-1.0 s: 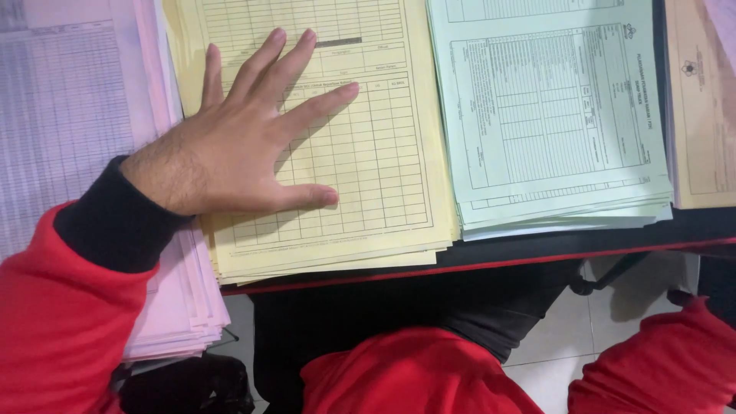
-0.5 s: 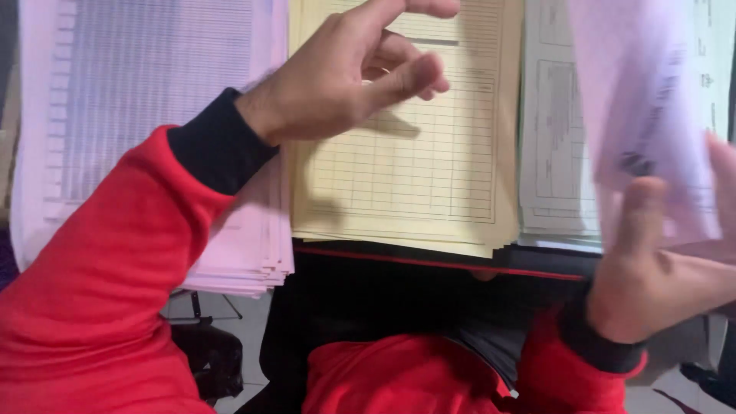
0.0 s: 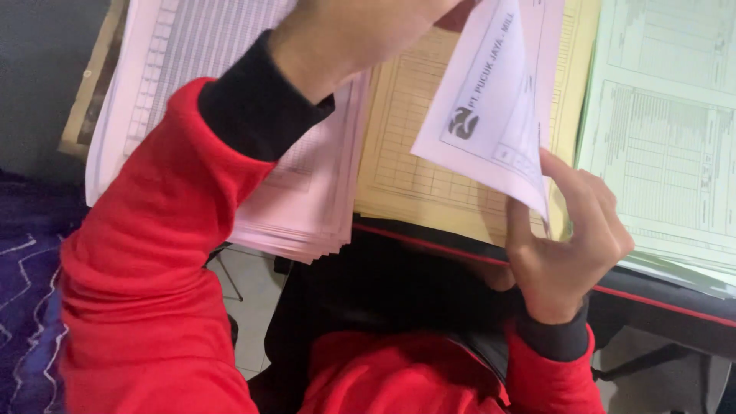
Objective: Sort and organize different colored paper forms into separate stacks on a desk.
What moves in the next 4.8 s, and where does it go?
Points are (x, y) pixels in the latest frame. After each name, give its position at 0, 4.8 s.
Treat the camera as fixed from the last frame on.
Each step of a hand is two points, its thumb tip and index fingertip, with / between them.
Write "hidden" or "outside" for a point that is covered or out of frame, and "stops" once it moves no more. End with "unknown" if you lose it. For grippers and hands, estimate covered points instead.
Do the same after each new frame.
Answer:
pink store issue form with logo: (495, 103) (248, 23)
right hand: (520, 177)/(541, 160) outside

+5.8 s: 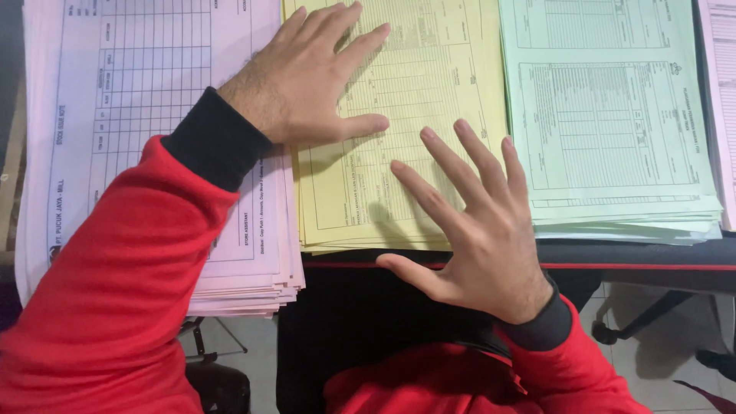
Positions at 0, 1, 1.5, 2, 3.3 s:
pink checklist form: (722, 103) (722, 103) (722, 103) (722, 103) outside
left hand: (387, 126)/(389, 26) (388, 108)/(389, 47) (393, 110)/(388, 46) (402, 109)/(398, 49) (397, 113)/(403, 26)
right hand: (373, 260)/(391, 167) (367, 239)/(375, 152) (406, 318)/(411, 212) (734, 194)/outside outside

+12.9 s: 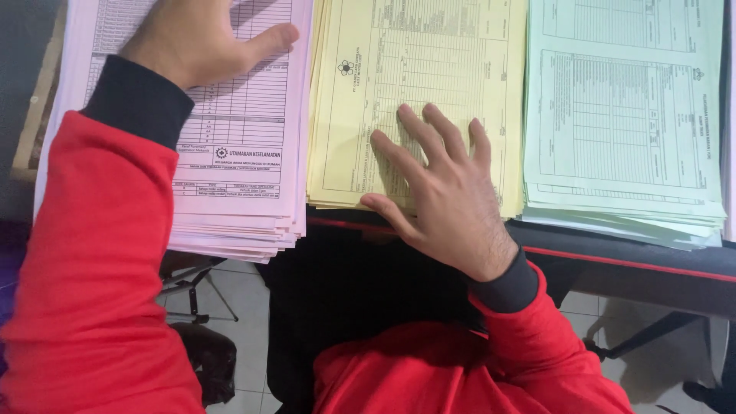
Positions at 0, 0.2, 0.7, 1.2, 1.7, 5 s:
right hand: (363, 198)/(376, 133) (361, 198)/(375, 139) (362, 198)/(370, 124) (476, 314)/(456, 269) outside unknown

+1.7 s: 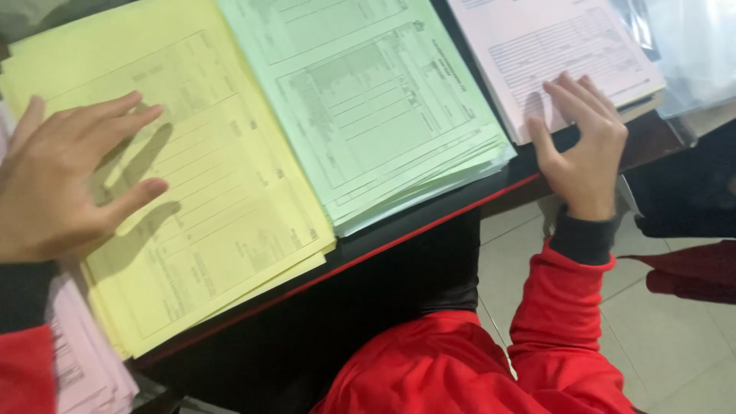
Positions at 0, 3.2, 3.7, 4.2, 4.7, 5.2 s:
yellow two-table report form: hidden (388, 81) (546, 40) (499, 32) (238, 163) (183, 124)
left hand: (162, 186)/(156, 106) (91, 177)/(72, 145) unknown

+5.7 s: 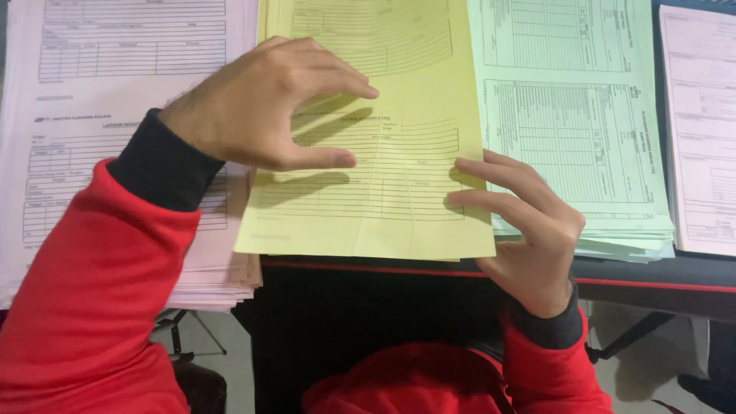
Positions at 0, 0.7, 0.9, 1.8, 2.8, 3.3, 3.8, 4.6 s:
pink form with boxed sections: (701, 127) (701, 127) (701, 127) outside (182, 165) (58, 200) (59, 184) (183, 194)
left hand: (350, 169)/(373, 95) (354, 179)/(384, 110) (353, 178)/(385, 104) (343, 148)/(367, 67) (96, 134)/(102, 165) (124, 250)/(127, 230) (142, 268)/(136, 224) unknown
right hand: (453, 201)/(452, 199) (657, 206)/(682, 179) (709, 217)/(720, 189) outside (642, 193)/(653, 230) (382, 231)/(404, 212) (178, 301)/(156, 248) (182, 289)/(194, 259)

